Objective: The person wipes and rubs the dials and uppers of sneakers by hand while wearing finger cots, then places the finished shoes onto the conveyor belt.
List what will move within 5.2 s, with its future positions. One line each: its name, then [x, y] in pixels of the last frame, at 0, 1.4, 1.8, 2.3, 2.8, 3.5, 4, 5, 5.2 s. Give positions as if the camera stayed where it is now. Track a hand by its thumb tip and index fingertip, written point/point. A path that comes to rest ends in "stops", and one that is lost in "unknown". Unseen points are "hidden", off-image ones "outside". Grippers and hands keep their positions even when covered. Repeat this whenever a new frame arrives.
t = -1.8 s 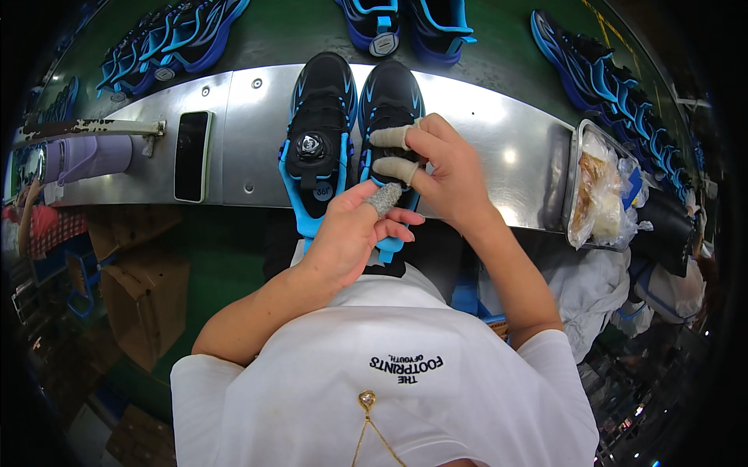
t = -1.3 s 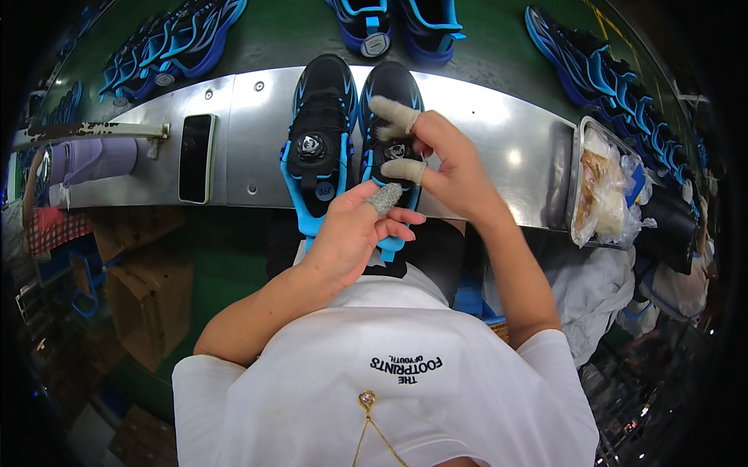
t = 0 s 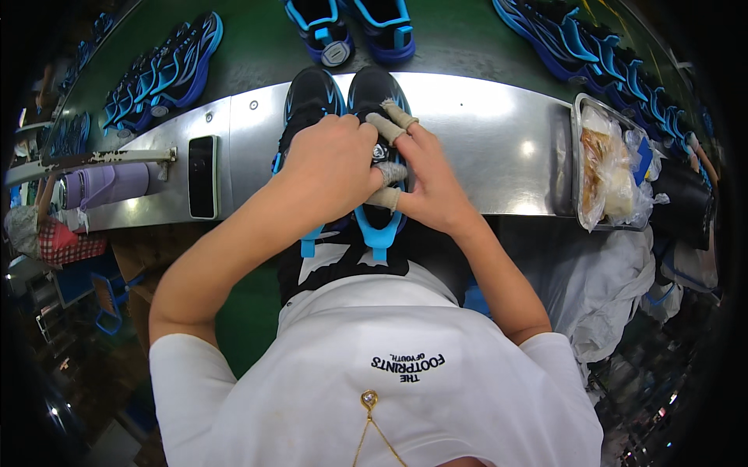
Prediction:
black and blue dial sneaker: [309, 114] [309, 114] [304, 159] [314, 157] [315, 160] [315, 159] [306, 154] [292, 160] [291, 158]
left hand: [368, 164]/[362, 145] [358, 225]/[367, 191] [307, 183]/[318, 146] [300, 177]/[308, 137] [302, 182]/[315, 146] [298, 198]/[319, 194] [302, 190]/[318, 182] [307, 192]/[324, 184] [308, 193]/[326, 184]
right hand: [366, 196]/[376, 121] [389, 158]/[379, 133] [348, 102]/[345, 89] [303, 97]/[295, 74] [305, 96]/[295, 75] [303, 96]/[293, 78] [307, 95]/[294, 83] [318, 173]/[297, 149] [314, 180]/[304, 154]

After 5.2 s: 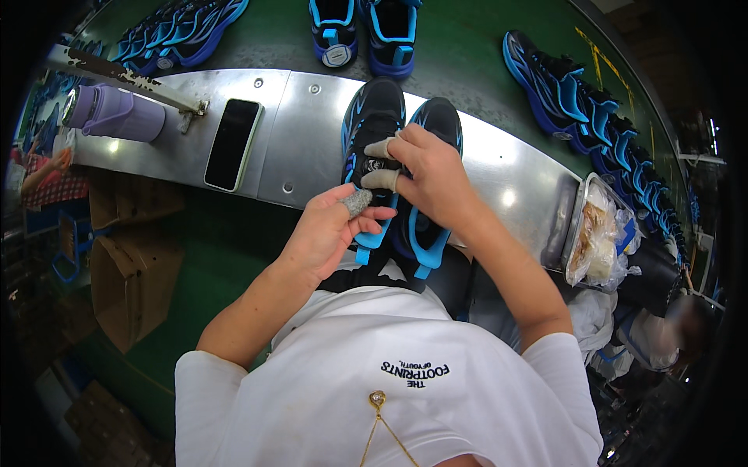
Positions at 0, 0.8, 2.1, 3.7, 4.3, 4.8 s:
black and blue dial sneaker: [373, 159] [373, 165] outside [175, 21] stops
black and blue dial sneaker: [431, 187] [431, 187] [363, 18] [204, 21] stops
black and blue dial sneaker: [542, 84] [542, 84] [542, 84] [360, 190] [374, 193] [384, 173]
black and blue dial sneaker: [582, 111] [582, 111] [582, 111] [429, 200] [436, 205] [446, 208]
left hand: [362, 197]/[378, 193] [359, 195]/[376, 192] [376, 46]/[362, 21] [351, 219]/[372, 195] [365, 214]/[382, 206] [365, 197]/[404, 159]
right hand: [374, 186]/[373, 158] [372, 182]/[363, 152] [511, 175]/[500, 167] [439, 203]/[442, 170] [445, 220]/[446, 177] [431, 228]/[424, 187]

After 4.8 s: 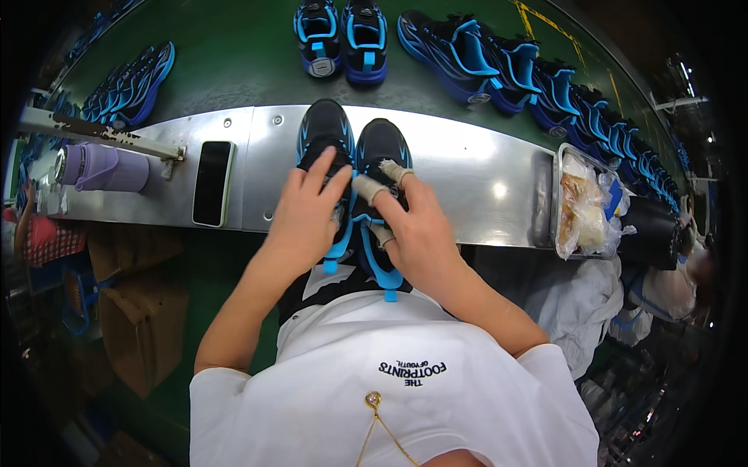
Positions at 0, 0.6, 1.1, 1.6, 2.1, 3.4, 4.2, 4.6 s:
black and blue dial sneaker: [325, 181] [337, 177] [337, 177] [347, 184] [347, 184] [350, 186] stops
black and blue dial sneaker: [383, 198] [397, 197] [404, 198] [407, 203] [414, 206] [419, 211] [423, 213] [426, 212]
left hand: [319, 210]/[347, 166] outside outside [353, 212]/[366, 165] [332, 210]/[364, 175] [342, 200]/[362, 169] [412, 271]/[420, 257] [416, 248]/[428, 244]
right hand: [388, 226]/[366, 186] [394, 240]/[380, 198] [408, 246]/[392, 211] [416, 237]/[403, 218] [415, 237]/[403, 214] [417, 246]/[414, 218] [416, 236]/[407, 202] [426, 225]/[410, 192]

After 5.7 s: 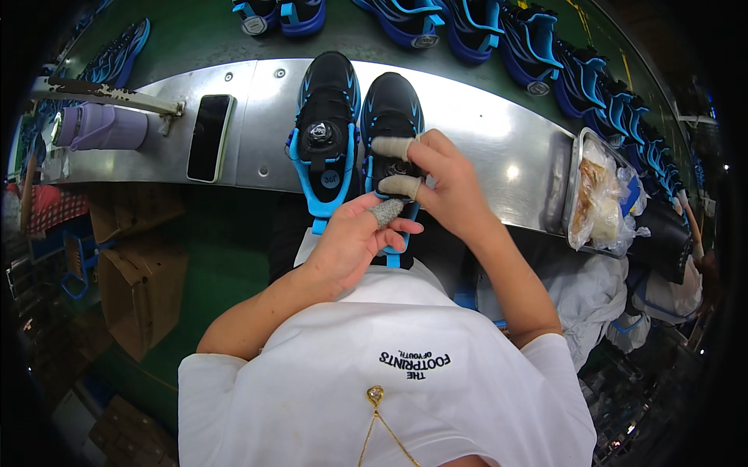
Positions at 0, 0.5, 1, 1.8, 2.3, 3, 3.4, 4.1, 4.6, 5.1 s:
left hand: [390, 205]/[406, 203] [391, 208]/[408, 207] [393, 205]/[412, 211] [322, 158]/[341, 127] [324, 160]/[338, 121] [324, 157]/[328, 119] [315, 156]/[328, 123] [325, 171]/[335, 168] [314, 171]/[333, 167] [318, 172]/[335, 165]
right hand: [399, 187]/[380, 141] [395, 187]/[382, 149] [401, 178]/[393, 134] [396, 124]/[388, 105] [345, 75]/[342, 54] [327, 72]/[329, 49] [325, 74]/[326, 50] [320, 75]/[321, 52] [329, 114]/[306, 95] [326, 158]/[302, 133]

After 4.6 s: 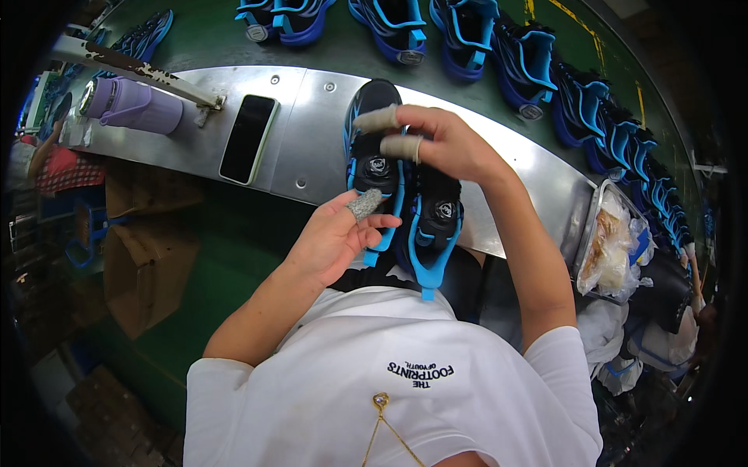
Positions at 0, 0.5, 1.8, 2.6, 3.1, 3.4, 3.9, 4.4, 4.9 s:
black and blue dial sneaker: [375, 166] [376, 166] [374, 165] [385, 145] [349, 133] [353, 134] [343, 148] [343, 137] outside
black and blue dial sneaker: [436, 205] [436, 205] [436, 205] [443, 183] [415, 174] [417, 176] [404, 177] [402, 170] [353, 3]
black and blue dial sneaker: [392, 27] [392, 27] [392, 27] [392, 27] [392, 27] [392, 27] [392, 27] [359, 11] [453, 21]
black and blue dial sneaker: [464, 37] [464, 37] [464, 37] [464, 37] [464, 37] [464, 37] [464, 37] [424, 9] [513, 42]
left hand: [367, 198]/[382, 195] [368, 198]/[384, 193] [371, 197]/[386, 194] [415, 233]/[407, 225] [383, 217]/[382, 208] [384, 220]/[383, 210] [376, 237]/[371, 226] [369, 229]/[366, 222] [335, 16]/[334, 13]
right hand: [390, 144]/[368, 119] [382, 188]/[363, 159] [378, 181]/[356, 131] [470, 154]/[462, 133] [416, 192]/[400, 155] [416, 184]/[410, 155] [410, 54]/[424, 30] [375, 38]/[399, 37] [478, 65]/[494, 62]

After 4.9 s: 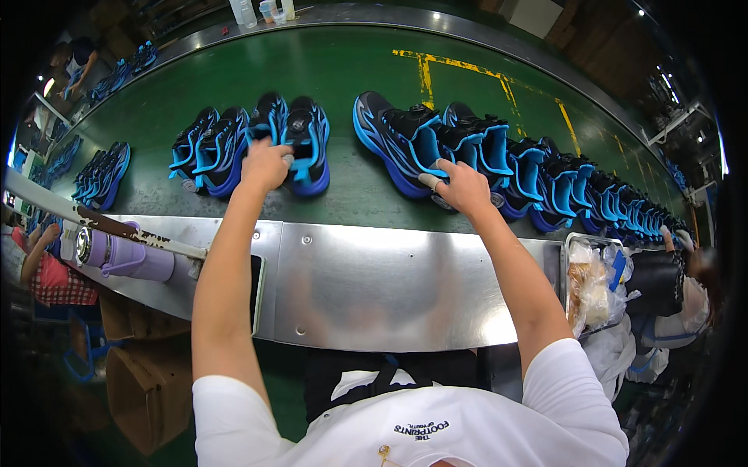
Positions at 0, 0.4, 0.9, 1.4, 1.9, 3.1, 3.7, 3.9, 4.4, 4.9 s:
black and blue dial sneaker: [268, 131] [268, 147] stops
black and blue dial sneaker: [307, 142] [308, 145] [308, 145] [308, 145] [308, 145] [308, 145] [332, 222] [366, 288] [374, 292] [379, 290]
black and blue dial sneaker: [397, 142] [400, 234] [387, 326] [393, 329] [402, 326] [429, 334] stops
black and blue dial sneaker: [453, 148] [459, 232] [437, 334] [441, 331] [447, 324] [466, 327] [473, 339] stops
left hand: [294, 159]/[293, 154] [368, 255]/[350, 215] [374, 309]/[385, 279] [393, 324]/[410, 310] [398, 339]/[418, 312] [400, 245]/[399, 229] [337, 241]/[329, 230] [380, 348]/[375, 331] [364, 327]/[370, 314] [374, 323]/[381, 311]
right hand: [427, 181]/[441, 169] [420, 284]/[427, 266] [452, 339]/[444, 304] [448, 337]/[439, 306] [460, 348]/[439, 327] [476, 343]/[470, 322] [466, 281]/[454, 270] [392, 264]/[378, 255] [387, 305]/[359, 292] [391, 305]/[373, 285]

